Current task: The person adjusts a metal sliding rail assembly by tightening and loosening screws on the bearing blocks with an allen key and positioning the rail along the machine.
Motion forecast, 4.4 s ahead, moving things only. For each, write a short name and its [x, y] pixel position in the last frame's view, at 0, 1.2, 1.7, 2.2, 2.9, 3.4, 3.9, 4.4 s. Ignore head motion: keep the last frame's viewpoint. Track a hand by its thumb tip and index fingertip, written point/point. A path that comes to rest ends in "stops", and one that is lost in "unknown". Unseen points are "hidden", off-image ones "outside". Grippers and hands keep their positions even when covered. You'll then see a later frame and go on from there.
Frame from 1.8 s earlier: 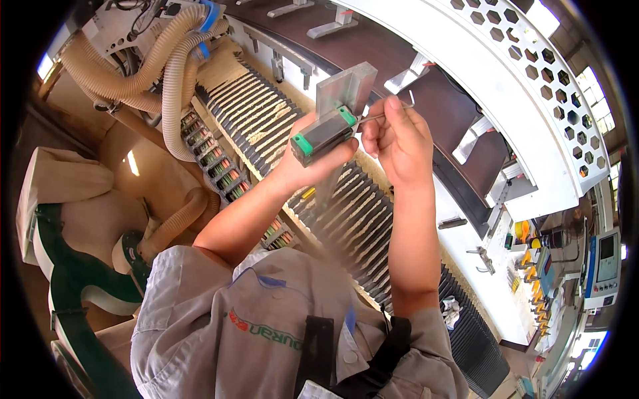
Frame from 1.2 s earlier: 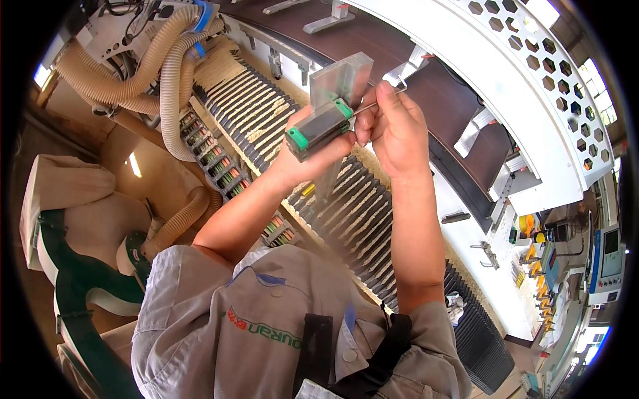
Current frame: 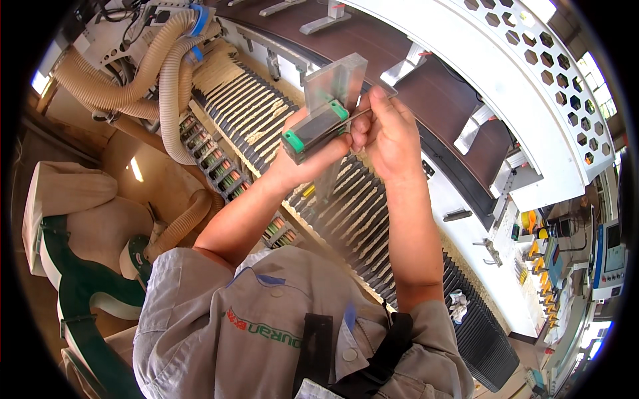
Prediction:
metal rail with green-capped bearing blocks: [326, 122] [329, 123] [325, 119] [327, 121] [324, 119] [296, 115] [308, 112] [300, 117]
silver allen key: [369, 108] [372, 109] [375, 105] [371, 110] [425, 113] [430, 145] [438, 143] [437, 143]
left hand: [348, 138]/[361, 112] [352, 141]/[362, 116] [346, 137]/[354, 118] [346, 138]/[355, 121] [344, 135]/[349, 114] [324, 142]/[314, 108] [314, 138]/[299, 94] [315, 151]/[302, 101]
right hand: [384, 86]/[364, 105] [381, 89]/[363, 106] [392, 86]/[370, 101] [387, 89]/[368, 104] [455, 100]/[439, 111] [427, 145]/[427, 148] [434, 144]/[437, 146] [432, 145]/[436, 150]

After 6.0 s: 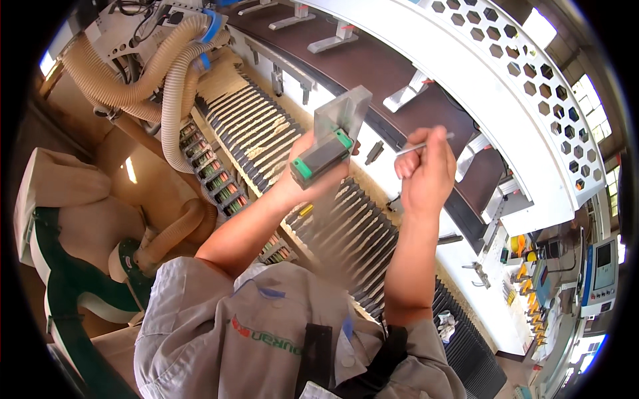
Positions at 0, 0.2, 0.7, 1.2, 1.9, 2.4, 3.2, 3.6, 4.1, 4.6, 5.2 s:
metal rail with green-capped bearing blocks: [330, 148] [331, 147] [332, 148] [328, 146] [312, 137] [319, 133] [320, 134] [322, 131] [323, 130] [300, 141] [333, 147]
silver allen key: [423, 145] [384, 133] [380, 136] [391, 138] [422, 161] [419, 154] [417, 155] [414, 154] [418, 152] [412, 137] [371, 169]
left hand: [346, 165]/[353, 145] [344, 160]/[351, 140] [352, 165]/[361, 129] [345, 160]/[349, 146] [330, 157]/[322, 125] [334, 155]/[323, 119] [336, 159]/[321, 121] [341, 156]/[325, 123] [340, 155]/[332, 121] [334, 163]/[336, 136] [360, 153]/[355, 123]
right hand: [435, 132]/[406, 137] [401, 118]/[378, 130] [394, 121]/[373, 134] [418, 124]/[400, 133] [418, 161]/[421, 164] [417, 154]/[419, 158] [418, 157]/[420, 155] [414, 156]/[416, 154] [417, 154]/[419, 157] [410, 135]/[414, 139] [354, 151]/[357, 150]

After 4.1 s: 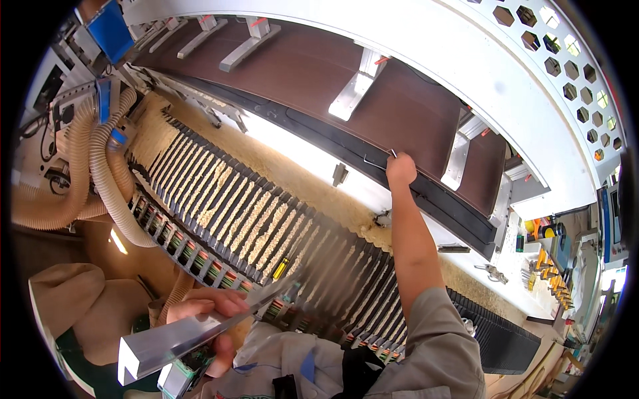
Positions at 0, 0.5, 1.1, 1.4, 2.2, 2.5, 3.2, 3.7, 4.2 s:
metal rail with green-capped bearing blocks: [197, 331] [187, 331] [226, 330] [231, 332] [219, 334] [216, 329] stops
silver allen key: [393, 154] [379, 146] [282, 363] [280, 362] [274, 358] [268, 361] [270, 343] [262, 342] [263, 338]
left hand: [237, 344]/[204, 301] [240, 339]/[228, 298] [266, 326]/[230, 311] [257, 334]/[242, 330] [245, 341]/[239, 339] [243, 335]/[237, 336] [244, 327]/[236, 329] [244, 331]/[237, 330] [247, 328]/[239, 323]
right hand: [393, 156]/[396, 158] [376, 145]/[383, 147] [248, 350]/[252, 346] [268, 367]/[251, 355] [287, 353]/[258, 350] [291, 355]/[261, 356] [286, 332]/[260, 336] [275, 329]/[257, 335] [275, 318]/[256, 332]

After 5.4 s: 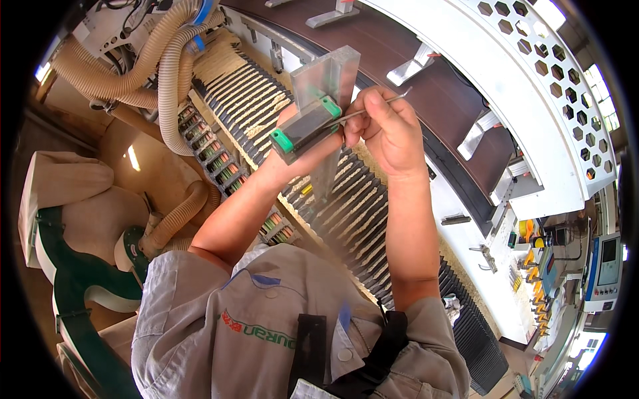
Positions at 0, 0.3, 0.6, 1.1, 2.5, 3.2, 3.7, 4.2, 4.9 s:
silver allen key: [369, 109] [372, 104] [370, 102] [378, 105] [390, 110] [388, 113] [387, 115] [390, 117] [381, 111]
left hand: [347, 127]/[351, 114] [346, 126]/[353, 112] [345, 125]/[353, 116] [339, 132]/[340, 122] [342, 130]/[343, 121] [347, 136]/[345, 106] [340, 130]/[341, 122] [343, 134]/[344, 125] [347, 131]/[351, 122]
right hand: [378, 92]/[360, 106] [374, 91]/[357, 104] [374, 88]/[356, 104] [389, 88]/[371, 102] [405, 96]/[383, 106] unknown

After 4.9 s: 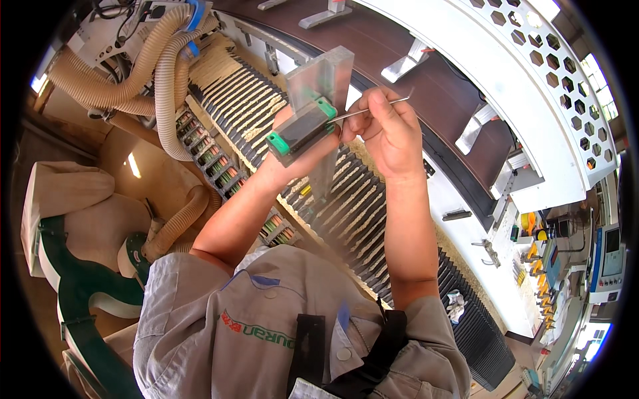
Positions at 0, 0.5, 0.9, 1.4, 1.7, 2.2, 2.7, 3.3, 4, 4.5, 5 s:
metal rail with green-capped bearing blocks: [315, 120] [316, 120] [315, 120] [314, 121] [314, 119] [324, 123] [323, 123] [316, 119] [325, 120] [329, 129] [326, 123]
silver allen key: [371, 109] [370, 109] [367, 108] [371, 103] [376, 104] [381, 88] [387, 95] [379, 106] [389, 100] [391, 97] [414, 105]
left hand: [338, 131]/[342, 121] [341, 128]/[342, 117] [341, 126]/[344, 118] [340, 127]/[341, 115] [339, 130]/[340, 121] [349, 134]/[357, 97] [344, 134]/[349, 117] [341, 129]/[341, 81] [345, 131]/[347, 119] [364, 144]/[369, 92] [349, 137]/[352, 121]
right hand: [382, 93]/[365, 106] [380, 92]/[361, 103] [377, 91]/[359, 104] [385, 86]/[364, 101] [388, 86]/[370, 102] [374, 76]/[363, 97] [384, 80]/[370, 101] [380, 89]/[366, 104] [387, 85]/[373, 103] [383, 83]/[370, 105] [428, 93]/[405, 102]

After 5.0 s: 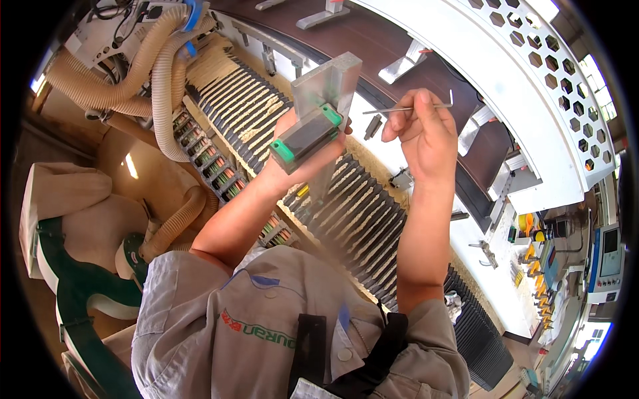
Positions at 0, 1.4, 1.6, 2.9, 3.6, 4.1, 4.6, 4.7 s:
metal rail with green-capped bearing blocks: [319, 127] [373, 122] [396, 154] [422, 209] [418, 205] [424, 196] [431, 192] [432, 192]
silver allen key: [409, 109] hidden hidden hidden [461, 255] [458, 245] [463, 239] [463, 238]
left hand: [344, 141]/[346, 125] [349, 162]/[386, 165] [365, 222]/[393, 213] [311, 180]/[327, 178] [345, 138]/[351, 145] [375, 136]/[379, 142] [385, 134]/[387, 143] [386, 134]/[388, 142]
right hand: [424, 96]/[400, 106] [346, 239]/[354, 187] [339, 254]/[356, 207] [458, 230]/[455, 207] [482, 262]/[471, 239] [473, 245]/[461, 238] [477, 238]/[468, 230] [477, 237]/[467, 229]

